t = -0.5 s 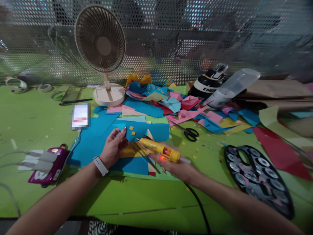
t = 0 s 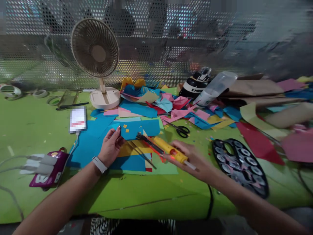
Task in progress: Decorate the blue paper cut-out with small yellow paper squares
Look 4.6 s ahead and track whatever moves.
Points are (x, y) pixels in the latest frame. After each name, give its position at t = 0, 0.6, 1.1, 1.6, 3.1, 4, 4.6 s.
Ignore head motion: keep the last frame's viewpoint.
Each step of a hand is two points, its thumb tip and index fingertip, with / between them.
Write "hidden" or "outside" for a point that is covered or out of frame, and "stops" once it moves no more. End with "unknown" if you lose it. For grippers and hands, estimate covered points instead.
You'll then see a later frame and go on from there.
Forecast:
yellow hot glue gun: (170, 151) (222, 153) (227, 157) stops
blue paper cut-out with yellow squares: (137, 129) (133, 123) stops
orange utility knife: (152, 146) (152, 146) (152, 146) (154, 137) (179, 127) stops
metal tweezers: (144, 156) (144, 156) (144, 156) (144, 156) (146, 147) (152, 143) (172, 130)
left hand: (121, 129)/(115, 131) (114, 125)/(113, 125) stops
right hand: (166, 155)/(174, 156) (222, 160)/(223, 153) (179, 152)/(180, 150) (162, 146)/(166, 144) (153, 155)/(154, 156) (162, 143)/(160, 144) (164, 132)/(162, 136)

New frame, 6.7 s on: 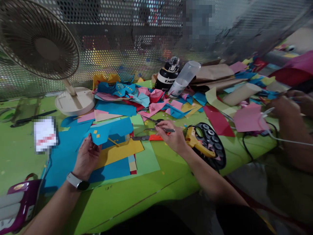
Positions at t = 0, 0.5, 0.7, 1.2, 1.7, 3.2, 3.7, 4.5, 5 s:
blue paper cut-out with yellow squares: (111, 130) (111, 130) (111, 130) (111, 130) (111, 130) (111, 131) (112, 133) (112, 133) (115, 135)
metal tweezers: (162, 129) (164, 129) (162, 129) (156, 134) (161, 131) (162, 130) (166, 123) (132, 130) (133, 132)
left hand: (90, 136)/(90, 135) (91, 136)/(90, 135) (91, 136)/(91, 135) (91, 137)/(90, 135) (90, 138)/(91, 135) (92, 136)/(91, 136) (93, 136)/(90, 138) (94, 138)/(91, 139) (98, 140)/(94, 141)
right hand: (156, 128)/(157, 128) (157, 127)/(159, 126) (156, 127)/(157, 127) (152, 133)/(152, 130) (156, 128)/(157, 126) (157, 128)/(158, 127) (166, 118)/(169, 117) (132, 124)/(134, 122) (133, 125)/(136, 124)

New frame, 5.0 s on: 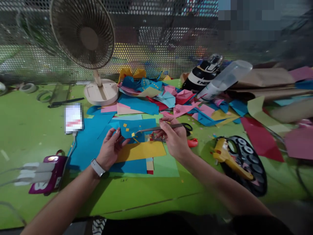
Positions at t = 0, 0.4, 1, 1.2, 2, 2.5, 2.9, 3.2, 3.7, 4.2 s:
right hand: (160, 122)/(162, 121) (157, 124)/(159, 122) (158, 125)/(160, 123) (157, 125)/(160, 123) (158, 125)/(160, 123) (157, 127)/(160, 126) (157, 128)/(159, 126) (157, 127)/(159, 125) stops

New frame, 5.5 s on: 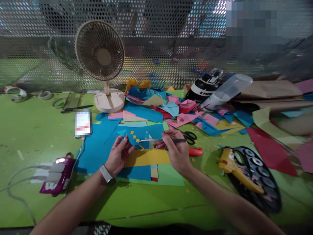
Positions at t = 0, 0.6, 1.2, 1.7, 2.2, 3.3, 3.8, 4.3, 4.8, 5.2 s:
blue paper cut-out with yellow squares: (142, 134) (138, 127) (130, 120) (133, 121) (138, 124) (141, 126) (131, 119) (139, 133) (140, 135) (130, 138)
metal tweezers: (163, 140) (171, 133) (159, 134) (167, 132) (179, 122) (178, 128) (164, 132) (171, 130) (170, 132) (162, 137)
small yellow paper square: (138, 140) (132, 135) (121, 127) (124, 130) (128, 134) (128, 136) (118, 130) (130, 138) (128, 137) (116, 144)
left hand: (127, 138)/(123, 137) (120, 134)/(116, 134) (111, 129)/(108, 129) (115, 130)/(111, 130) (119, 132)/(115, 132) (125, 135)/(114, 132) (116, 130)/(107, 131) (127, 137)/(118, 132) (121, 134)/(120, 131) (136, 143)/(131, 139)
right hand: (163, 135)/(165, 134) (179, 131)/(175, 129) (160, 133)/(157, 134) (164, 131)/(159, 129) (170, 113)/(163, 110) (170, 125)/(167, 121) (165, 127)/(157, 129) (160, 132)/(164, 128) (157, 134)/(162, 130) (155, 137)/(153, 135)

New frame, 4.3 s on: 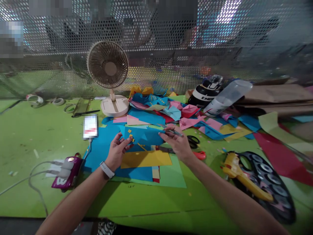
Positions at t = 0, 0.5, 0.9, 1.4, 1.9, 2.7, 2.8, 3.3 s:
yellow hot glue gun: (243, 175) (243, 175) (243, 175) (243, 175) (236, 166) (218, 147) (191, 141) (157, 149)
blue paper cut-out with yellow squares: (142, 135) (142, 137) (133, 140) (130, 138) stops
metal tweezers: (172, 132) (170, 134) (163, 139) (163, 150) (162, 159) (162, 159) (162, 159) hidden
small yellow paper square: (133, 140) (131, 138) (120, 145) (116, 143) (116, 141) (117, 144) stops
left hand: (131, 138)/(122, 134) (124, 135)/(124, 133) (138, 144)/(134, 141) (134, 139)/(130, 138) (134, 138)/(129, 137) (136, 142)/(132, 137) (136, 143)/(132, 136) (137, 143)/(133, 143)
right hand: (161, 134)/(165, 131) (158, 136)/(163, 132) (156, 138)/(155, 137) (164, 160)/(155, 153) (227, 166)/(219, 154) (209, 152)/(203, 152) (184, 147)/(181, 150) (152, 157)/(152, 153)

